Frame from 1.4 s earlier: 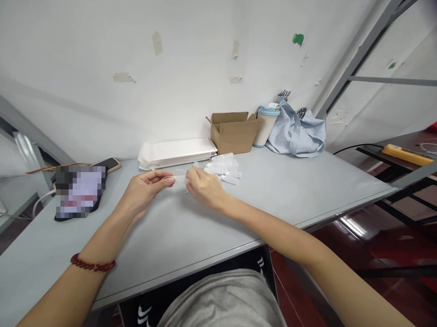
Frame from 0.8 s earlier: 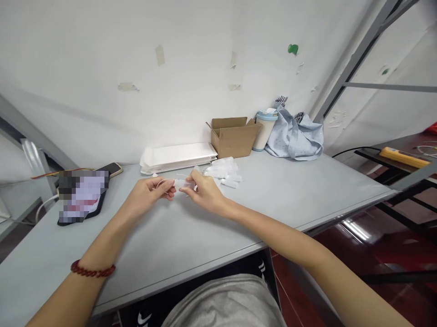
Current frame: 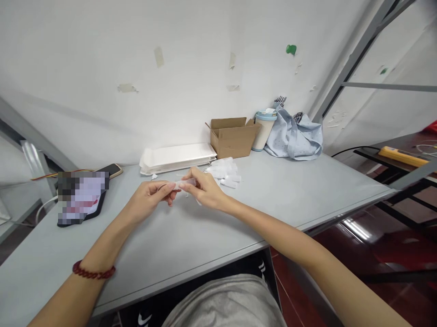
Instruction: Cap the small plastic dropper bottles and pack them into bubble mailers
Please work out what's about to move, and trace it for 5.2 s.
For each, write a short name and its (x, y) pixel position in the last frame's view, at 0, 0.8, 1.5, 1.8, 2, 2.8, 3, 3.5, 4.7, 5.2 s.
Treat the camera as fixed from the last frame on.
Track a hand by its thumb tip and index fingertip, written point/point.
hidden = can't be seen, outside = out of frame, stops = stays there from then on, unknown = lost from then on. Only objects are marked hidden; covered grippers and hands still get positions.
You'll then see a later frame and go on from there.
small translucent dropper bottle: (181, 184) (183, 184) (190, 177) (194, 171) (197, 175) hidden hidden hidden (197, 178) (187, 180)
left hand: (177, 184)/(173, 200) (179, 182)/(179, 197) (174, 181)/(175, 178) (153, 180)/(159, 177) (158, 179)/(162, 180) (163, 178)/(163, 171) (151, 168)/(153, 162) (130, 158)/(136, 150) (182, 194)/(185, 192) (181, 180)/(177, 175)
right hand: (179, 184)/(187, 185) (181, 181)/(185, 182) (189, 171)/(192, 174) (194, 177)/(190, 174) (193, 180)/(196, 177) (149, 216)/(148, 209) (125, 219)/(125, 209) (146, 217)/(143, 212) (197, 178)/(203, 172) (192, 187)/(197, 181)

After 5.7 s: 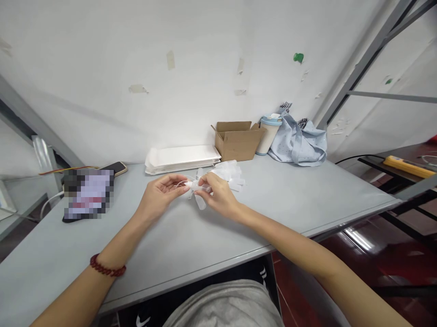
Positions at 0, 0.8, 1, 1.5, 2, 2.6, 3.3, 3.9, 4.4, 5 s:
small translucent dropper bottle: (195, 185) (194, 188) (195, 186) (194, 187) (194, 185) (198, 191) (195, 186) (199, 180) (200, 180) (203, 183)
left hand: (192, 187)/(187, 180) (192, 186)/(192, 195) (194, 189)/(195, 191) (192, 188)/(191, 192) (192, 185)/(190, 198) (195, 192)/(188, 205) (187, 183)/(185, 204) (180, 176)/(181, 176) (183, 180)/(184, 180) (191, 189)/(192, 190)
right hand: (196, 191)/(199, 187) (194, 191)/(199, 187) (196, 184)/(201, 182) (195, 185)/(202, 192) (196, 188)/(193, 184) (197, 180)/(204, 196) (199, 179)/(200, 196) (200, 177)/(205, 193) (200, 177)/(207, 189) (204, 177)/(216, 190)

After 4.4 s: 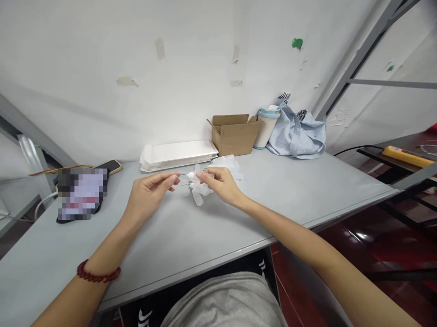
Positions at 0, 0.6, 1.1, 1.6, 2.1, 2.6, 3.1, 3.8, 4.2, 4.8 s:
small translucent dropper bottle: (196, 176) (199, 179) (199, 178) (200, 183) (199, 189) (166, 178) (174, 178) stops
left hand: (178, 177)/(179, 177) (187, 185)/(188, 187) (186, 185)/(187, 186) (188, 190)/(190, 193) (191, 194)/(192, 198) (161, 182)/(160, 189) (168, 185)/(164, 185) (178, 178)/(176, 173) (179, 179)/(179, 187) (180, 178)/(179, 187)
right hand: (196, 173)/(203, 186) (199, 173)/(212, 186) (200, 172)/(214, 185) (199, 177)/(214, 188) (194, 187)/(207, 194) (195, 189)/(191, 183) (192, 195)/(195, 186) (202, 168)/(200, 167) (203, 166)/(202, 166) (200, 170)/(198, 168)

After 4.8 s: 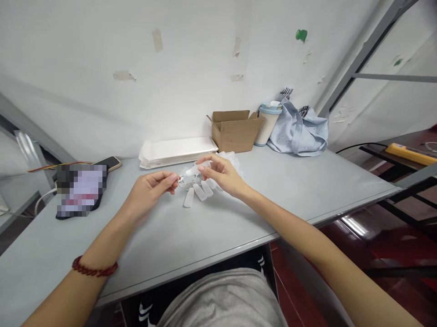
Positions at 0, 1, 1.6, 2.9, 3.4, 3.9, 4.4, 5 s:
small translucent dropper bottle: (198, 169) (196, 174) (194, 178) (179, 178) (179, 181) (166, 170) stops
small translucent dropper bottle: (188, 197) (188, 197) (188, 197) (188, 197) (188, 197) (183, 202) (195, 173) (197, 171)
left hand: (179, 175)/(178, 184) (184, 181)/(183, 187) (185, 184)/(184, 189) (177, 185)/(177, 190) (176, 187)/(176, 193) (161, 177)/(161, 184) (171, 169)/(180, 177) (179, 179)/(178, 181)
right hand: (199, 167)/(197, 165) (198, 170)/(198, 171) (196, 174)/(193, 175) (192, 196)/(180, 180) (190, 197)/(181, 181) (185, 200)/(179, 203) (192, 179)/(200, 173) (196, 175)/(197, 166)

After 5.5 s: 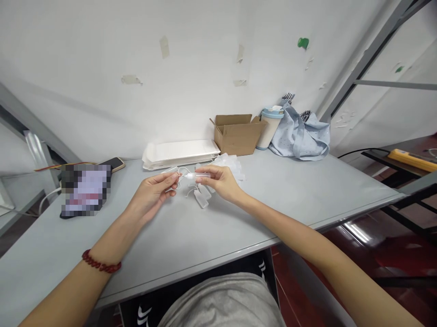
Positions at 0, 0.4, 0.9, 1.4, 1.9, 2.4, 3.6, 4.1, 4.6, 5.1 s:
small translucent dropper bottle: (198, 176) (196, 178) (194, 183) (168, 172) (176, 171) stops
small translucent dropper bottle: hidden hidden hidden (198, 192) (197, 192) (202, 179) (199, 181) (197, 186) (197, 187) (171, 178)
left hand: (180, 175)/(181, 176) (181, 176)/(182, 178) (187, 183)/(186, 184) (164, 170)/(167, 173) (175, 180)/(177, 180) (183, 181)/(183, 185) (183, 178)/(184, 184) (187, 184)/(185, 189) (188, 187)/(185, 195) (167, 181)/(167, 180)
right hand: (196, 180)/(194, 173) (195, 180)/(194, 176) (195, 184)/(195, 182) (191, 195)/(198, 190) (200, 197)/(202, 200) (200, 179)/(199, 183) (197, 181)/(196, 183) (198, 188)/(200, 188) (197, 192)/(196, 189) (204, 195)/(205, 186)

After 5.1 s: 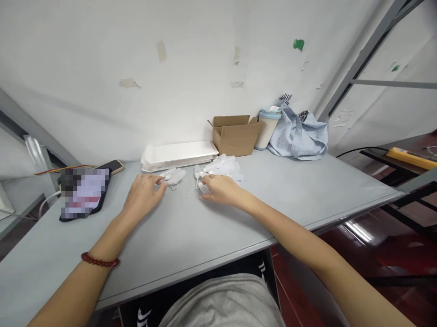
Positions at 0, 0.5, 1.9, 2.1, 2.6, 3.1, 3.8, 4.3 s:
small translucent dropper bottle: (203, 186) (199, 185) (205, 181) (205, 171) (199, 176) stops
left hand: (166, 183)/(166, 182) (177, 184)/(178, 185) (182, 184)/(183, 185) (186, 187)/(187, 185) (185, 188)/(187, 185) (186, 187)/(187, 188) stops
right hand: (202, 196)/(204, 187) (201, 189)/(205, 190) (201, 168)/(211, 180) (206, 158)/(220, 172) (201, 164)/(210, 176) (200, 167)/(206, 178) stops

